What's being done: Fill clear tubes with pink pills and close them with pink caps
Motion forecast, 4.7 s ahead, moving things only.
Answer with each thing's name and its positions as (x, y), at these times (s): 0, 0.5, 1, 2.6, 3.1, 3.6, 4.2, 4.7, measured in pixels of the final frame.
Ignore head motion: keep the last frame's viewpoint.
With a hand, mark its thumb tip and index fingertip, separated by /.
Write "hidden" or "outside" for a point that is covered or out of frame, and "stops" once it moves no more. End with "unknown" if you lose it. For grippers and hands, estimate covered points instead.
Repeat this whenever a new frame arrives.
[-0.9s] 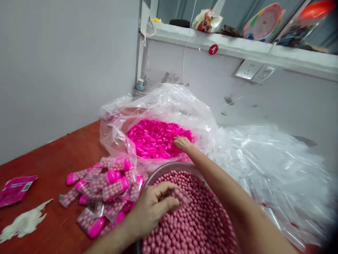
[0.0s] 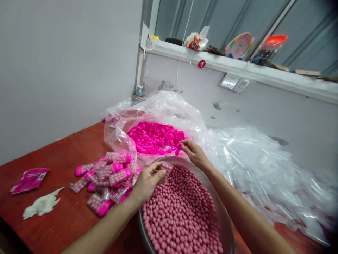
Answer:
clear tube filled with pink pills: (164, 169) (165, 177) (164, 181) (157, 174) (142, 169) (127, 164) stops
pink cap: (181, 145) (174, 175) (172, 178) (169, 170) (155, 169) (141, 168) stops
small bunch of empty clear tubes: hidden hidden hidden hidden hidden (229, 191) (232, 197) outside
left hand: (166, 171)/(169, 166) (169, 178)/(173, 172) (168, 181)/(173, 177) (168, 176)/(167, 167) unknown
right hand: (182, 147)/(179, 145) (179, 179)/(174, 174) (174, 184)/(170, 181) (190, 176)/(181, 171) (224, 180)/(232, 179) (238, 192)/(235, 186) (235, 202)/(232, 192) outside

